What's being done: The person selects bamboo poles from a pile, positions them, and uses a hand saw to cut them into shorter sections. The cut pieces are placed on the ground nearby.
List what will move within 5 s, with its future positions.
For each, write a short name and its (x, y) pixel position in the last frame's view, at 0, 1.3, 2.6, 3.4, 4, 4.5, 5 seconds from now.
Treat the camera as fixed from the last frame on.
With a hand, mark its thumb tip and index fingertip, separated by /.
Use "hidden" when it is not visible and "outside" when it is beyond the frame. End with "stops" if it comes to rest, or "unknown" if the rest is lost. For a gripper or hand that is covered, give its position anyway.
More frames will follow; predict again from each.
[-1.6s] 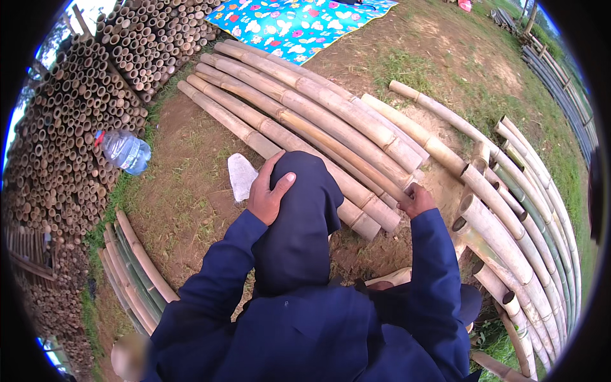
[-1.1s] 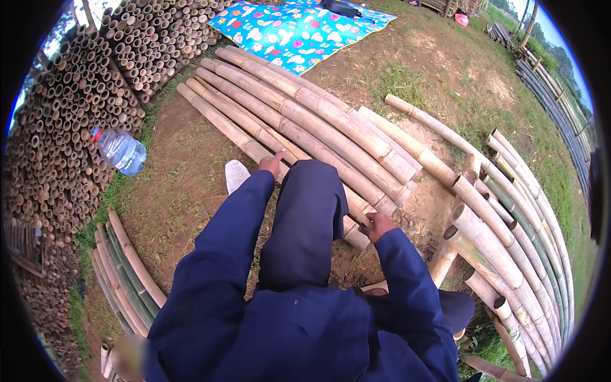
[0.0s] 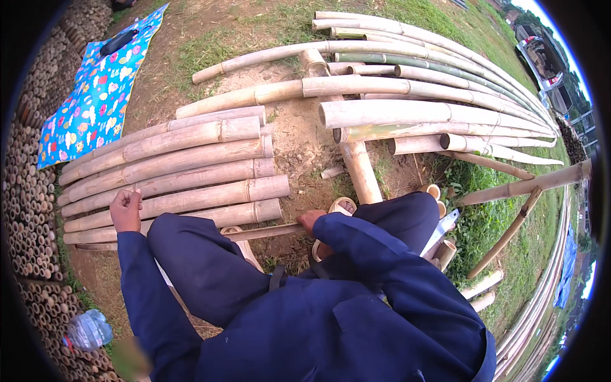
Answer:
long thick pale bamboo pole: (434, 113) (463, 114) (369, 132) (397, 131) (329, 154) (269, 149) (282, 146)
left hand: (137, 187)/(136, 201) (381, 128)/(375, 106) (116, 205)/(121, 168) (342, 153)/(337, 126) (236, 184)/(234, 157) (125, 204)/(120, 180) (144, 222)/(118, 215)
right hand: (306, 227)/(301, 223) (382, 127)/(397, 107) (408, 128)/(425, 113) (437, 142)/(452, 132) (393, 124)/(404, 100) (315, 163)/(309, 132) (309, 229)/(308, 214)

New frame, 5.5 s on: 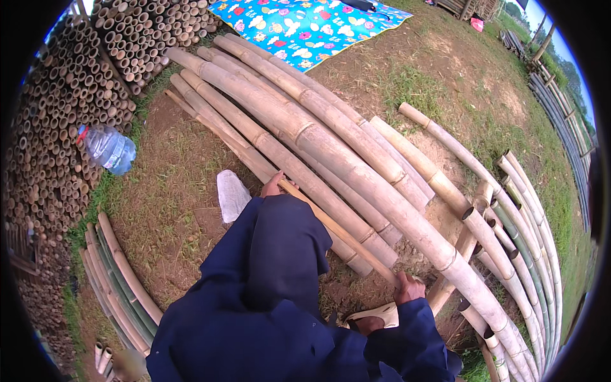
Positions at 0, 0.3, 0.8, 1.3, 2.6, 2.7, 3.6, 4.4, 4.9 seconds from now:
thin bamboo measuring stick: (289, 188) (296, 147) (318, 118) (342, 132) (363, 163) (362, 159) (329, 133) (326, 137) (328, 143)
long thick pale bamboo pole: (430, 244) (430, 244) (430, 244) (430, 244) (473, 291) (472, 290) (469, 282) (468, 280) (465, 278)
hand saw with orange handle: outside outside outside outside outside outside outside (462, 305) (453, 312)
left hand: (276, 169)/(282, 175) (279, 133)/(284, 136) (298, 104)/(303, 110) (346, 130)/(342, 116) (382, 215)/(411, 191) (380, 214)/(411, 190) (391, 220)/(413, 197) (393, 225)/(409, 201) (394, 224)/(407, 203)
right hand: (398, 287)/(398, 278) (402, 277)/(408, 261) (439, 265)/(449, 243) (437, 244)/(446, 224) (423, 380)/(426, 380) (383, 376)/(385, 377) outside (408, 332)/(418, 326) (392, 342)/(399, 338)

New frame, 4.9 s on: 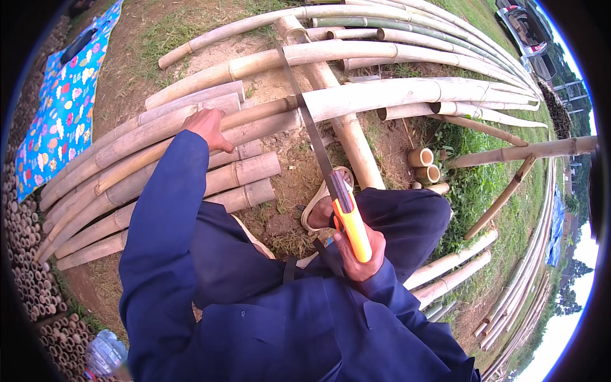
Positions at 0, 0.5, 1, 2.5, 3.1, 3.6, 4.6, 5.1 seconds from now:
hand saw with orange handle: (325, 164) (315, 138) (314, 127) (333, 181) (318, 121) (312, 114) (325, 165) (330, 175)
left hand: (226, 149)/(219, 122) (230, 150)/(223, 122) (226, 151)/(217, 120) (234, 147)/(228, 119) (237, 144)/(232, 116) (236, 145)/(232, 114) (231, 144)/(222, 120) (232, 145)/(223, 120)
right hand: (335, 231)/(337, 221) (319, 198)/(324, 201) (320, 192)/(322, 186) (349, 250)/(348, 240) (329, 182)/(329, 183) (319, 178)/(322, 176) (338, 233)/(338, 224) (341, 242)/(342, 230)

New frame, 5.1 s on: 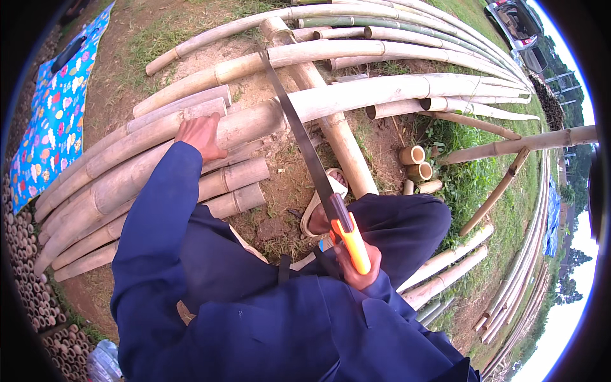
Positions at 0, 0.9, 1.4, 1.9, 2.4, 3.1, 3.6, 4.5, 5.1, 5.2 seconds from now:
hand saw with orange handle: (320, 179) (304, 147) (313, 173) (319, 184) (324, 200) (311, 153) (308, 155) (307, 165) (321, 192) (309, 150)
right hand: (332, 246)/(333, 234) (317, 216)/(318, 211) (328, 242)/(328, 230) (338, 258)/(336, 246) (340, 268)/(341, 257) (326, 220)/(326, 210) (319, 222)/(320, 218) (320, 232)/(321, 223) (336, 261)/(335, 246) (320, 214)/(321, 207)

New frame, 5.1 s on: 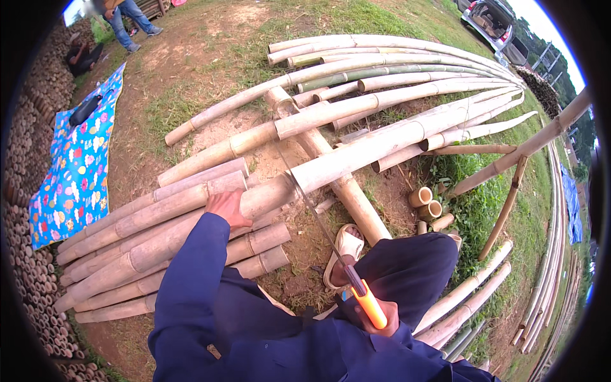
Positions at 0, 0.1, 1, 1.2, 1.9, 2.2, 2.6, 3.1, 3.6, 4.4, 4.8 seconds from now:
hand saw with orange handle: (336, 248) (321, 213) (322, 217) (331, 244) (316, 194) (330, 232) (312, 199) (317, 210) (324, 222) (317, 213) (310, 208)
right hand: (355, 306)/(353, 293) (337, 267)/(337, 261) (332, 268)/(336, 269) (353, 302)/(351, 294) (334, 256)/(336, 256) (351, 285)/(349, 276) (329, 251)/(330, 247) (333, 263)/(337, 265) (340, 279)/(341, 271) (329, 264)/(330, 258) (321, 254)/(323, 252)

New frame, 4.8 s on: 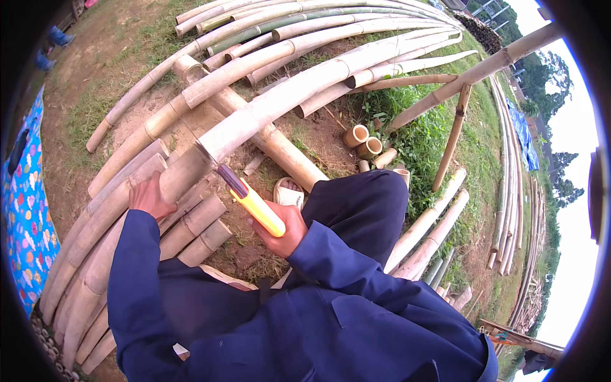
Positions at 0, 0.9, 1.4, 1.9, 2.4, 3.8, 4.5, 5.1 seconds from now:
hand saw with orange handle: (226, 174) (244, 186) (267, 211) (270, 215) (248, 186) (220, 157) (229, 162) (247, 197)
right hand: (251, 221)/(253, 218) (279, 241)/(278, 237) (306, 269)/(299, 252) (300, 259)/(296, 248) (284, 239)/(281, 233) (245, 203)/(248, 197) (261, 218)/(263, 216) (280, 251)/(279, 247)

